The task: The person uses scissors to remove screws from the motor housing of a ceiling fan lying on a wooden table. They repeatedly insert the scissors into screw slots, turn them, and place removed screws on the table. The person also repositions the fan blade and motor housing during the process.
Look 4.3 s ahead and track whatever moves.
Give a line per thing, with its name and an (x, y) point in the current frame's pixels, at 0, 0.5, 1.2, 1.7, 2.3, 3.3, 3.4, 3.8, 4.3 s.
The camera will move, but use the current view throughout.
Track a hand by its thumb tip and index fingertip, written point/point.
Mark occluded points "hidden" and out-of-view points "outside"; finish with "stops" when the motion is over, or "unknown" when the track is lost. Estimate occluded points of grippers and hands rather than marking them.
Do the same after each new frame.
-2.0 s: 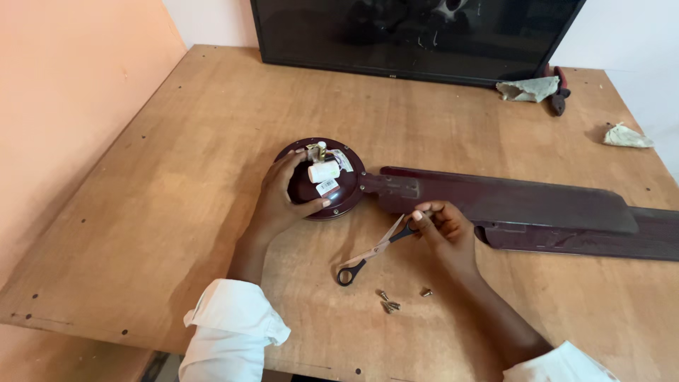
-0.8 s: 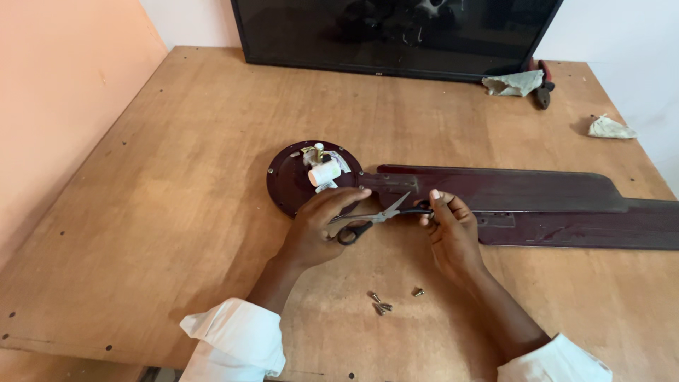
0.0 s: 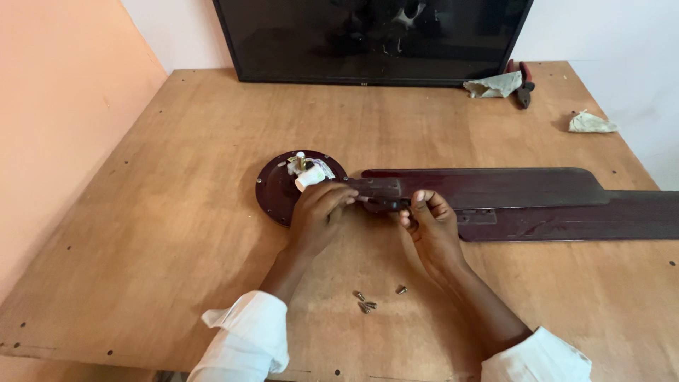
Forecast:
black-handled scissors: (373, 202) (370, 194) (343, 169) (340, 158) (341, 158) (342, 156) (340, 157) (338, 158) (333, 166)
left hand: (342, 202)/(353, 194) (339, 194)/(348, 183) (337, 187)/(345, 173) (333, 188)/(338, 161) (333, 191)/(338, 161) (329, 199)/(338, 161) (329, 197)/(338, 160) stops
right hand: (418, 195)/(415, 202) (401, 200)/(402, 192) (348, 154)/(347, 133) (342, 139)/(341, 124) (342, 140)/(345, 124) (340, 138)/(346, 122) (340, 142)/(343, 124) (341, 144)/(337, 124) (350, 152)/(323, 144)

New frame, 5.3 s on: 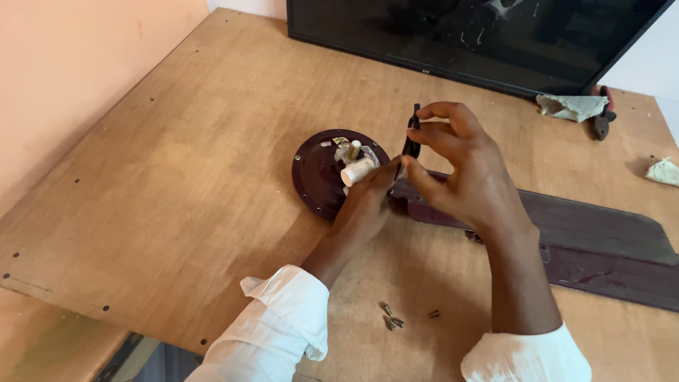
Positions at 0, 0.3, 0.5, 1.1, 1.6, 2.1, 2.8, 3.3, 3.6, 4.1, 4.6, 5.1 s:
left hand: (381, 193)/(402, 155) (384, 195)/(403, 155) (384, 195)/(401, 159) (395, 182)/(404, 156) (391, 184)/(401, 153) (391, 185)/(402, 153) (392, 184)/(403, 154) (389, 186)/(402, 153) (388, 188)/(404, 156) (381, 195)/(399, 164) (381, 199)/(403, 162) (390, 190)/(403, 162)
right hand: (412, 159)/(415, 135) (437, 153)/(412, 135) (431, 164)/(398, 128) (414, 157)/(412, 130) (413, 155)/(419, 130) (416, 155)/(417, 132) (419, 147)/(418, 128) (420, 148)/(421, 129) (430, 151)/(420, 140) (432, 143)/(421, 129) (433, 141)/(426, 127) (438, 138)/(430, 126)

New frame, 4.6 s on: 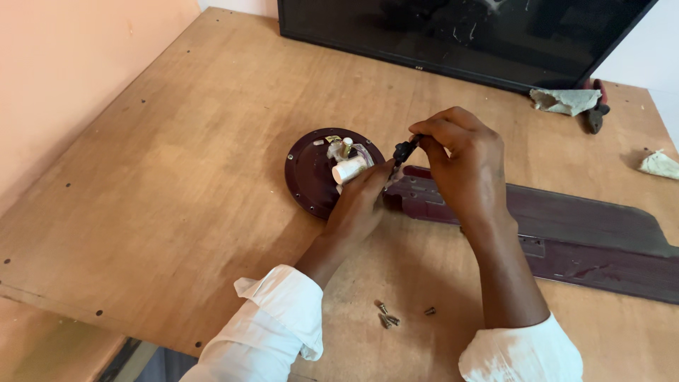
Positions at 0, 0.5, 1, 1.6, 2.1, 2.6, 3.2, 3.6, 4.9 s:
left hand: (375, 196)/(396, 159) (383, 187)/(396, 160) (387, 187)/(393, 163) (383, 188)/(395, 164) (386, 183)/(395, 163) (377, 190)/(398, 159) stops
right hand: (424, 137)/(416, 124) (429, 134)/(421, 122) (427, 140)/(418, 116) (403, 142)/(420, 129) (437, 158)/(416, 120) (435, 145)/(418, 143) (433, 144)/(415, 117) (444, 152)/(419, 119) (443, 156)/(418, 144)

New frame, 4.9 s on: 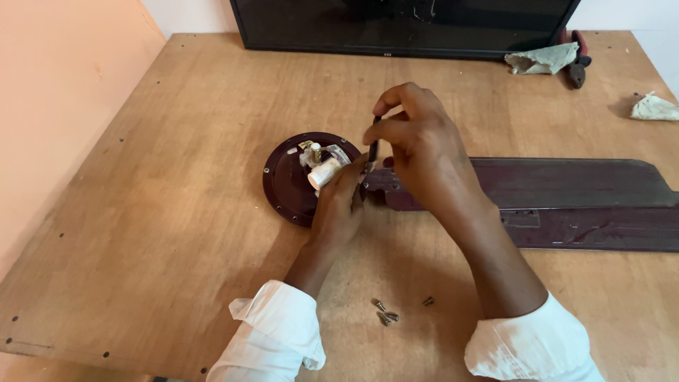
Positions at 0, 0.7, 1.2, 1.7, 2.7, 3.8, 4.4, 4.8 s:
right hand: (403, 145)/(375, 138) (405, 142)/(360, 120) (371, 132)/(364, 118) (389, 157)/(362, 138) (374, 142)/(381, 116) (416, 137)/(379, 110) (378, 155)/(376, 126) (406, 137)/(371, 118)

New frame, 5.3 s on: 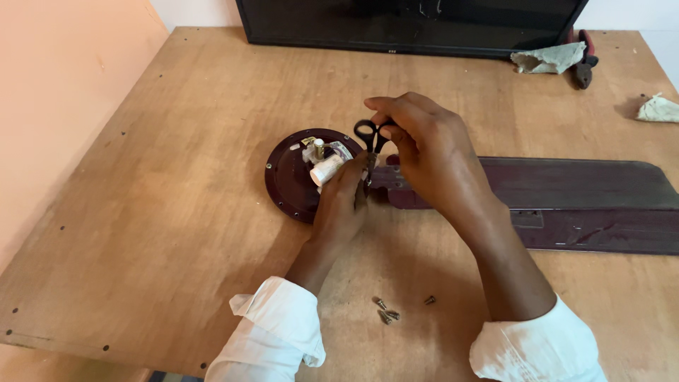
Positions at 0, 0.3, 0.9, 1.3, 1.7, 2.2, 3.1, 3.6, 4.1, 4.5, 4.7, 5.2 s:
black-handled scissors: (372, 152) (375, 150) (375, 146) (375, 151) (378, 153) (383, 151) (375, 153) (373, 151) (379, 149) (376, 151) (379, 151) (378, 134)
right hand: (389, 130)/(374, 110) (401, 129)/(380, 123) (391, 127)/(375, 102) (396, 126)/(374, 116) (379, 131)/(371, 119) (420, 139)/(378, 115) (391, 129)/(368, 111) (394, 133)/(376, 123) (392, 138)/(372, 119) (417, 142)/(379, 110) (418, 132)/(385, 119) (367, 135)/(376, 97)

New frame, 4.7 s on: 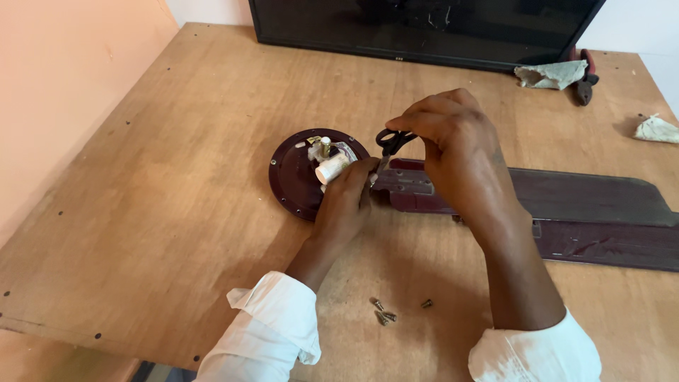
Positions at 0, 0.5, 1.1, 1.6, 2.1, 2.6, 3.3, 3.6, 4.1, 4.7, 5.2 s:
black-handled scissors: (387, 153) (387, 136) (383, 156) (391, 160) (388, 158) (390, 154) (389, 150) (389, 149) (384, 154) (386, 166) (417, 155)
left hand: (367, 181)/(374, 159) (366, 179)/(374, 156) (374, 178)/(375, 164) (380, 180)/(375, 167) (363, 187)/(377, 163) (366, 181)/(374, 163) (362, 185)/(374, 162) (369, 183)/(372, 160) (375, 181)/(371, 157) (372, 192)/(374, 163) (388, 189)/(383, 169)
right hand: (427, 135)/(396, 121) (378, 136)/(389, 99) (410, 136)/(385, 120) (395, 145)/(394, 135) (393, 145)/(385, 135) (386, 139)/(408, 108) (418, 125)/(400, 99) (417, 129)/(398, 119) (400, 148)/(378, 129) (408, 160)/(390, 157) (468, 156)/(450, 148)

